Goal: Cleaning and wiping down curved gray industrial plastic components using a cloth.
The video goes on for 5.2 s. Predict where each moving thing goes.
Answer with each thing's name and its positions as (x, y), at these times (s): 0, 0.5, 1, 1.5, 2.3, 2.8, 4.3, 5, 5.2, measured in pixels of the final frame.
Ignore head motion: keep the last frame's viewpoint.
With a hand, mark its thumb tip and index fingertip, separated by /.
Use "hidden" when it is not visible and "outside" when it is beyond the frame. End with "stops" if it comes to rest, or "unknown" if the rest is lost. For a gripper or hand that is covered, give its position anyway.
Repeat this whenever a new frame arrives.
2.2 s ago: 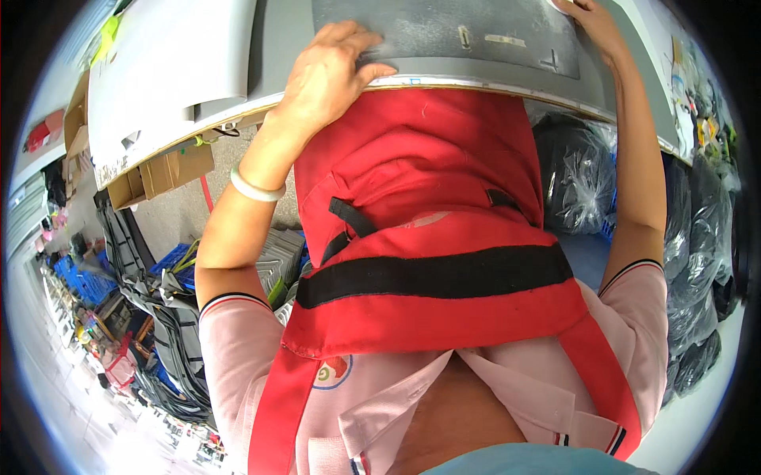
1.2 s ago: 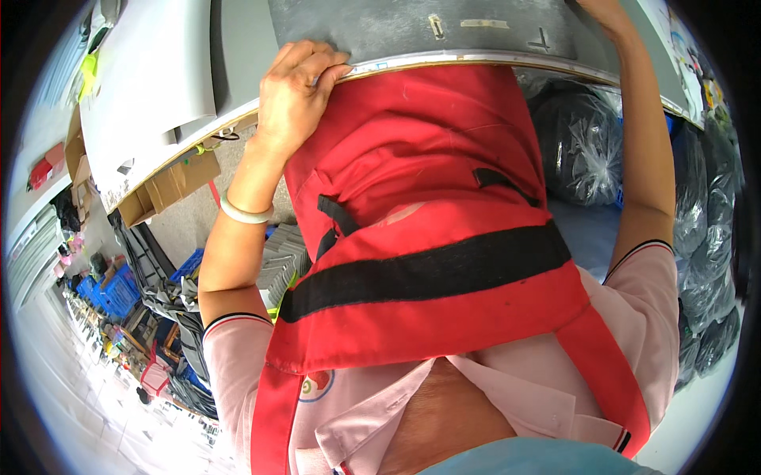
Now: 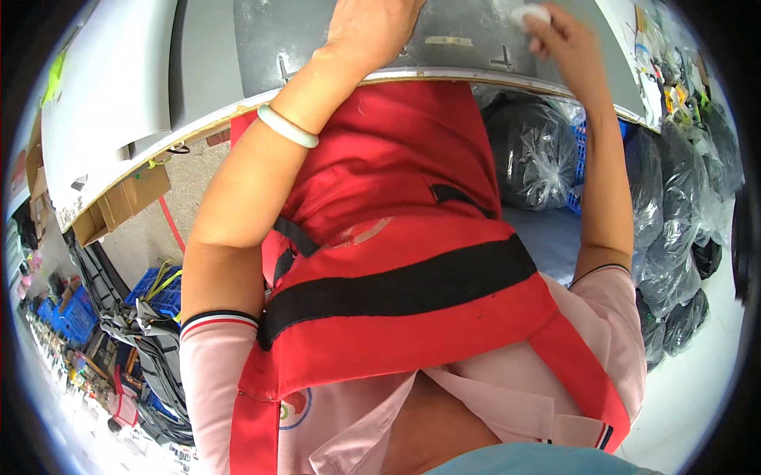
dark gray plastic template with slots: (434, 24) (416, 29) (404, 16) (395, 10) (381, 2) (359, 1) (383, 8) (383, 4) (389, 6)
small round white pad: (530, 17) (514, 56) (524, 29) outside outside outside (309, 61) outside outside
right hand: (528, 19)/(525, 16) (510, 58)/(510, 50) (513, 31)/(513, 21) outside outside outside (297, 60)/(299, 47) outside outside

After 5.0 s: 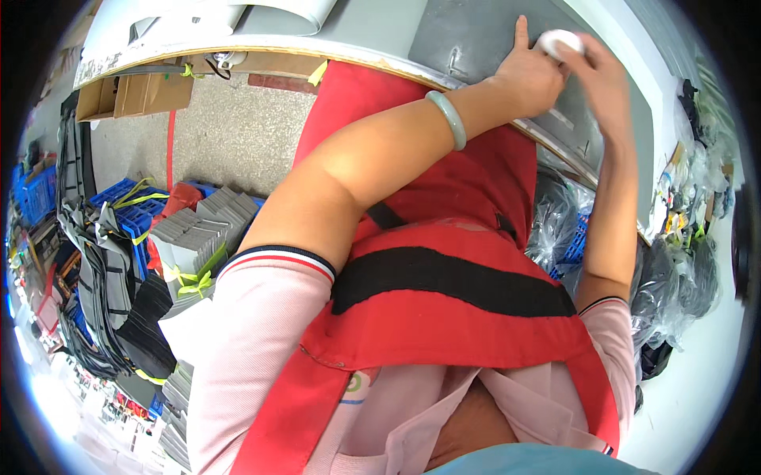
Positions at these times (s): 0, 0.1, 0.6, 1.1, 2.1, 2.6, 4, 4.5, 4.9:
dark gray plastic template with slots: (517, 53) (524, 59) (519, 52) (531, 49) (561, 20) hidden (517, 65) (521, 74) (527, 74)
small round white pad: (561, 44) (618, 89) (622, 83) (619, 84) (667, 125) hidden hidden hidden hidden
large gray sheet with white back: (515, 56) (515, 56) (515, 56) (515, 56) (447, 5) outside outside stops
left hand: (559, 87)/(562, 61) (555, 81)/(566, 65) (563, 157)/(591, 149) (489, 93)/(499, 83) (567, 34)/(569, 21) unknown
right hand: (557, 51)/(558, 46) (610, 86)/(616, 86) (622, 80)/(613, 74) (623, 79)/(615, 68) (668, 128)/(657, 106) unknown

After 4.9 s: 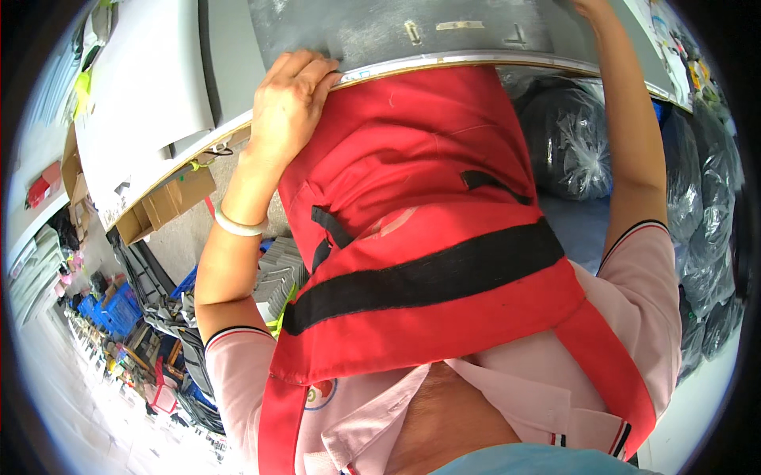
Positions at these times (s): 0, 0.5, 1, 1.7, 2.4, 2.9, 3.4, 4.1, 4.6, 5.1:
dark gray plastic template with slots: (398, 14) (393, 2) (398, 2) (400, 2) (413, 17) (413, 13) (390, 3) outside (373, 0) outside
small round white pad: hidden hidden hidden hidden (517, 34) (534, 33) outside outside outside outside
left hand: (333, 78)/(332, 67) (327, 80)/(324, 68) (330, 79)/(328, 67) (389, 24)/(386, 12) outside outside outside outside outside outside
right hand: outside outside outside outside (518, 34)/(517, 27) (526, 27)/(527, 15) outside outside outside outside

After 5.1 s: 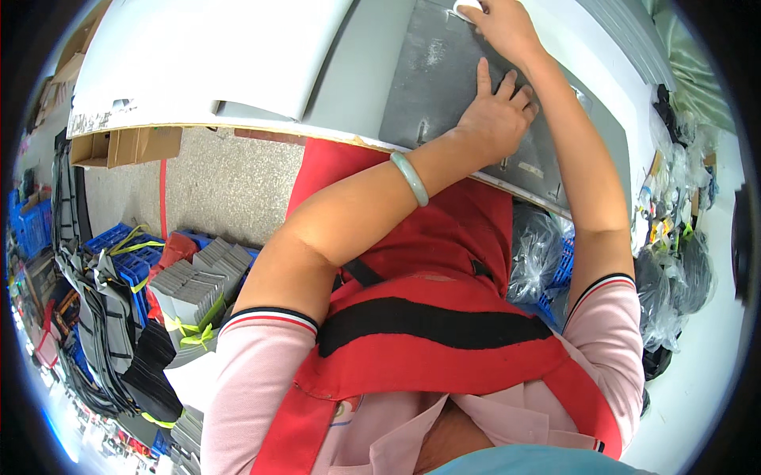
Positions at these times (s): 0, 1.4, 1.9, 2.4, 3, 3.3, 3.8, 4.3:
dark gray plastic template with slots: (482, 95) (485, 111) (489, 107) (490, 101) (505, 86) (498, 90) (490, 98) (490, 101)
small round white pad: (467, 8) (434, 127) (575, 108) (584, 128) (592, 109) (593, 113) hidden hidden
large gray sheet with white back: (479, 95) (479, 95) (479, 95) (479, 95) (479, 95) (479, 95) (504, 152) (498, 153)
left hand: (514, 122)/(532, 100) (479, 108)/(493, 75) (524, 122)/(532, 101) (531, 160)/(548, 143) (463, 157)/(467, 146) (456, 153)/(463, 144) (500, 175)/(506, 157) (474, 166)/(496, 158)
right hand: (462, 6)/(471, 8) (432, 131)/(439, 119) (565, 111)/(568, 105) (585, 124)/(577, 117) (596, 112)/(583, 100) (598, 113)/(583, 98) (594, 108)/(582, 94) (590, 110)/(580, 97)

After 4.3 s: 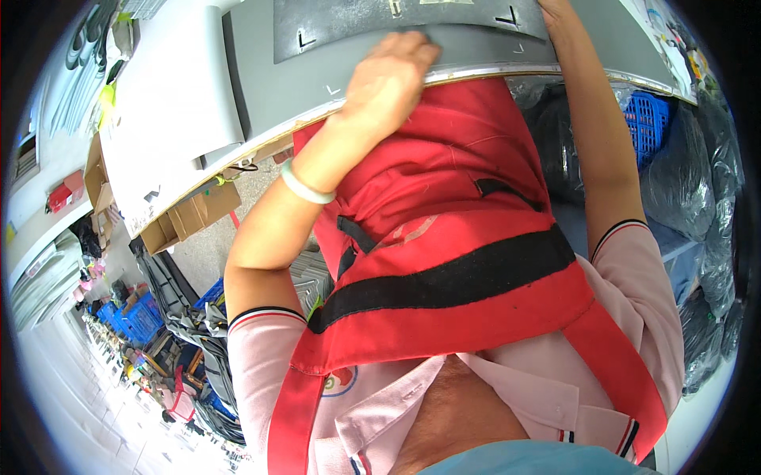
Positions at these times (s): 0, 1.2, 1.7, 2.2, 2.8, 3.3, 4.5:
dark gray plastic template with slots: (410, 12) outside outside outside (403, 22) (411, 33) (408, 25)
small round white pad: hidden (613, 12) (618, 17) (609, 8) outside hidden hidden
large gray sheet with white back: (452, 50) (347, 4) (198, 94) (200, 104) (177, 108) stops
left hand: (413, 76)/(429, 55) outside (108, 167)/(114, 164) (152, 179)/(145, 188) (342, 85)/(329, 67) (346, 95)/(341, 82) (342, 97)/(338, 89)
right hand: outside (609, 15)/(587, 3) (619, 15)/(597, 6) (614, 10)/(602, 3) outside outside outside

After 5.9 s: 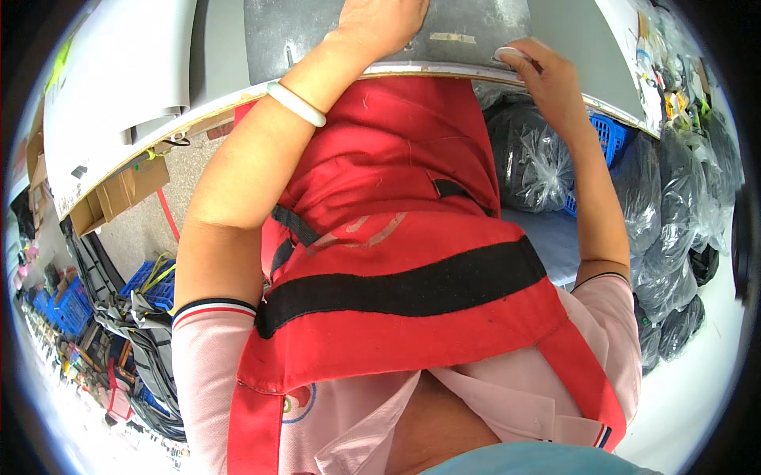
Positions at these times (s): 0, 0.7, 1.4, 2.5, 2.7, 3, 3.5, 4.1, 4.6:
dark gray plastic template with slots: (410, 24) (397, 8) (388, 2) outside outside outside (398, 2) (393, 4) (391, 7)
small round white pad: (509, 55) (524, 17) outside outside outside outside (315, 39) (320, 42) outside
left hand: outside outside (416, 5)/outside (431, 7)/outside (438, 4)/outside (440, 5)/outside (453, 11)/outside (453, 1)/outside (436, 3)/outside
right hand: (508, 55)/(506, 47) (519, 16)/(519, 5) outside outside outside outside (298, 41)/(306, 29) (328, 38)/(331, 17) outside

